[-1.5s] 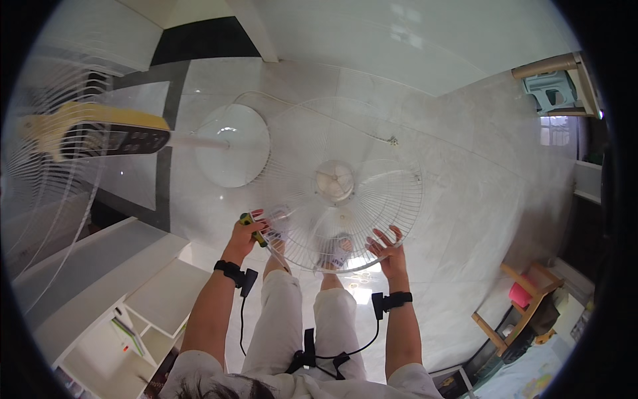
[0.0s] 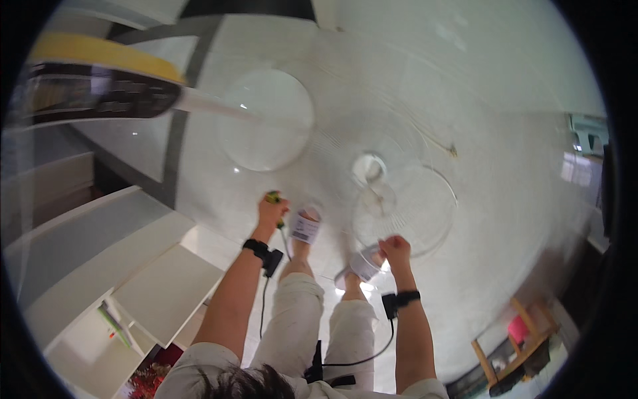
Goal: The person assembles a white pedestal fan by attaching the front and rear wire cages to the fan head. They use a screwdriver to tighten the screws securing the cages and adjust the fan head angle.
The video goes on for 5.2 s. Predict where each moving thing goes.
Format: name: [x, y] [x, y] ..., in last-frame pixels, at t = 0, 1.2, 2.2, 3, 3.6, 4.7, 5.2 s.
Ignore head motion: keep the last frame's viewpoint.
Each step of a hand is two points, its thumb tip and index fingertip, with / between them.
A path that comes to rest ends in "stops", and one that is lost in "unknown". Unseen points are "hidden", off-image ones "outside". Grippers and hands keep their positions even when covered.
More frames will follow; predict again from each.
white pedestal fan with rear cage: [40, 90] [40, 90] [40, 90] outside outside stops

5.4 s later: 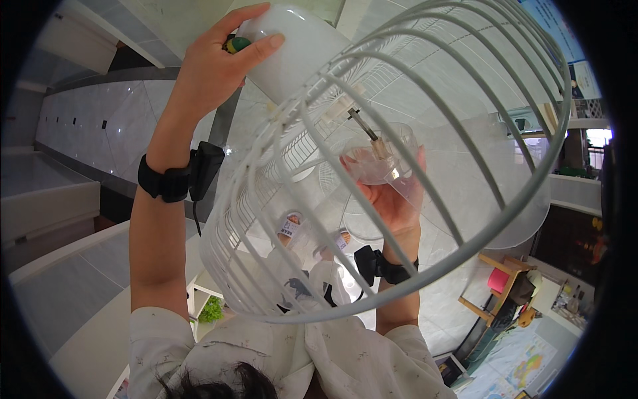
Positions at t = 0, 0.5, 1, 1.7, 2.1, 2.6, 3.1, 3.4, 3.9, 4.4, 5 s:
green and yellow screwdriver: [237, 45] [239, 41] [241, 47] [241, 49] [238, 65] [241, 66] [243, 67] [241, 67] [239, 68] stops
clear plastic fan blade: [384, 156] [381, 144] [377, 139] [378, 136] [377, 134] [379, 128] [387, 121] [387, 127] [381, 130] [383, 126] [379, 130]
white pedestal fan with rear cage: [311, 77] [317, 77] [321, 86] [316, 81] [322, 91] [329, 94] [328, 95] stops
left hand: [275, 40]/[263, 16] [278, 36]/[269, 7] [283, 45]/[270, 14] [284, 43]/[272, 14] [280, 60]/[266, 19] [282, 63]/[268, 21] [282, 65]/[269, 22] [281, 63]/[269, 23] [280, 68]/[266, 22] stops
right hand: [425, 149]/[367, 140] [425, 135]/[368, 134] [417, 126]/[359, 122] [407, 119]/[352, 111] [402, 139]/[367, 121] [397, 142]/[376, 117] [378, 156]/[389, 114] [369, 161]/[396, 116] [379, 154]/[381, 120] [403, 144]/[384, 123] [403, 126]/[365, 121]

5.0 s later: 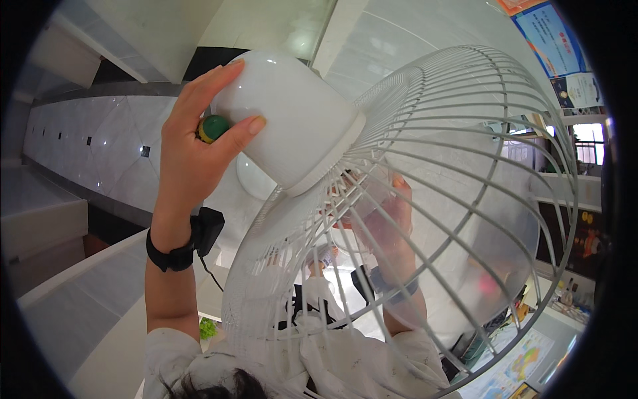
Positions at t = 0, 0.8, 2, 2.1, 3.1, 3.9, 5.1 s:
green and yellow screwdriver: [212, 128] [207, 119] [289, 231] [287, 231] [353, 283] [162, 214] [201, 108]
white blade locking cap: hidden hidden [344, 207] [343, 207] [373, 255] [361, 193] [375, 203]
white pedestal fan with rear cage: [309, 140] [287, 129] [227, 144] [227, 144] [227, 144] [227, 144] [283, 115]
left hand: [255, 124]/[238, 73] [247, 113]/[235, 64] [298, 234]/[291, 237] [295, 232]/[289, 236] [362, 252]/[365, 260] [160, 158]/[165, 143] [243, 95]/[225, 65]
right hand: [390, 176]/[351, 167] [384, 186]/[347, 176] [341, 215]/[346, 209] [340, 213]/[346, 206] [367, 267]/[378, 242] [349, 208]/[369, 180] [346, 203]/[382, 176]

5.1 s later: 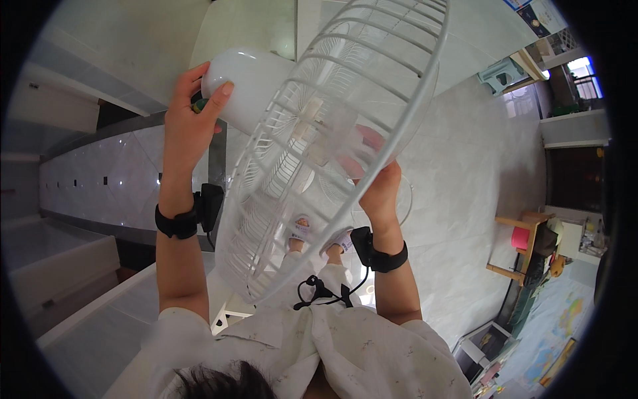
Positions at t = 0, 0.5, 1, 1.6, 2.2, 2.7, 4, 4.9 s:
green and yellow screwdriver: [199, 105] [204, 110] [200, 107] [200, 105] [195, 118] [268, 321] [280, 264] [287, 258]
clear plastic fan blade: [337, 135] [337, 135] [337, 135] [337, 135] [337, 135] [337, 135] [318, 141] [328, 133]
white blade locking cap: [361, 150] [367, 151] [355, 141] [352, 144] [346, 147] [339, 143] stops
white pedestal fan with rear cage: [274, 105] [280, 104] [265, 101] stops
left hand: [228, 86]/[211, 70] [233, 89]/[216, 68] [226, 89]/[212, 72] [225, 87]/[210, 70] [218, 100]/[198, 77] [297, 304]/[257, 270] [300, 236]/[295, 217] [313, 228]/[304, 210]
right hand: [337, 157]/[361, 126] [360, 146]/[364, 136] [344, 156]/[361, 124] [342, 155]/[360, 133] [336, 165]/[357, 140] [329, 159]/[352, 132] [334, 145]/[347, 128] [337, 145]/[348, 131]

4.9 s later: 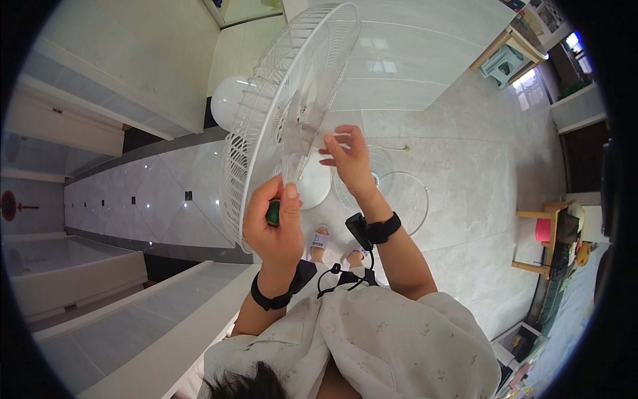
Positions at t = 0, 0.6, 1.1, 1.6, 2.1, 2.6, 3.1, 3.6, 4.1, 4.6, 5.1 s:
green and yellow screwdriver: [273, 212] [280, 206] [282, 203] [280, 200] [280, 200] [278, 200] [276, 203] [278, 204] [277, 206] [280, 212] [289, 204]
left hand: [289, 188]/[284, 178] [296, 182]/[290, 173] [297, 177]/[292, 168] [302, 176]/[291, 163] [298, 175]/[292, 165] [296, 174]/[290, 166] [291, 176]/[287, 169] [289, 178]/[286, 176] [292, 179]/[287, 176] [288, 184]/[284, 183] [304, 179]/[298, 177]
right hand: [322, 140]/[334, 129] [341, 129]/[343, 118] [328, 135]/[338, 121] [331, 136]/[342, 120] [326, 137]/[334, 123] [329, 135]/[339, 123] [338, 123]/[330, 134] [322, 129]/[326, 127] [336, 113]/[317, 134] [331, 118]/[328, 128] [332, 112]/[328, 125]

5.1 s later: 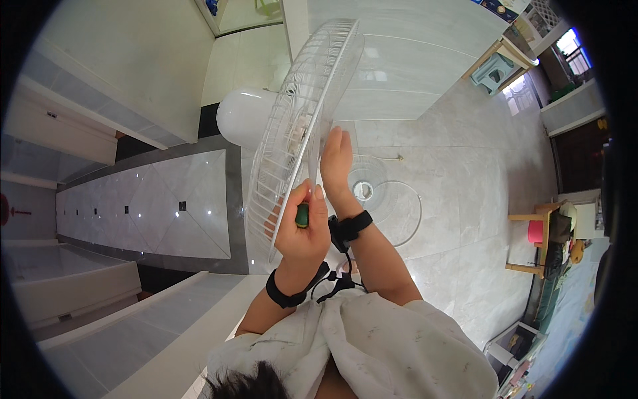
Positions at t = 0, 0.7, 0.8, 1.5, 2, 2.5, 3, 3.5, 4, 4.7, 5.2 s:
green and yellow screwdriver: [302, 214] [292, 217] [293, 214] [288, 218] [317, 233] [366, 239] [340, 229] [345, 227] [358, 213] [346, 233] [362, 243]
clear plastic fan blade: [314, 137] [312, 126] [314, 130] [312, 131] [325, 148] stops
white wire front fan cage: [363, 191] [363, 191] [363, 191] [363, 191] [363, 191] [363, 191] [365, 190] [366, 189] [379, 200] [371, 205] [380, 200]
white cage retaining ring: [390, 213] [390, 213] [390, 213] [390, 213] [390, 213] [390, 213] [390, 213] [390, 213] [393, 210] [366, 221] [386, 206]
white blade locking cap: [329, 144] [334, 133] [336, 138] [333, 138] [352, 156] hidden hidden hidden hidden hidden hidden
left hand: [317, 191]/[310, 189] [302, 193]/[300, 194] [305, 192]/[303, 192] [303, 193]/[297, 195] [321, 210]/[295, 200] [370, 239]/[366, 233] [358, 229]/[358, 227] [361, 226]/[361, 225] [362, 211]/[360, 209] [348, 231]/[347, 229] [368, 239]/[365, 238]
right hand: [336, 125]/[330, 138] [329, 129]/[332, 132] [334, 126]/[332, 137] [330, 129]/[325, 142] [363, 169]/[366, 165] [430, 248]/[431, 248] [396, 248]/[395, 247] [388, 250]/[388, 249] [398, 236]/[397, 235] [373, 256]/[373, 257] [401, 226]/[403, 230]

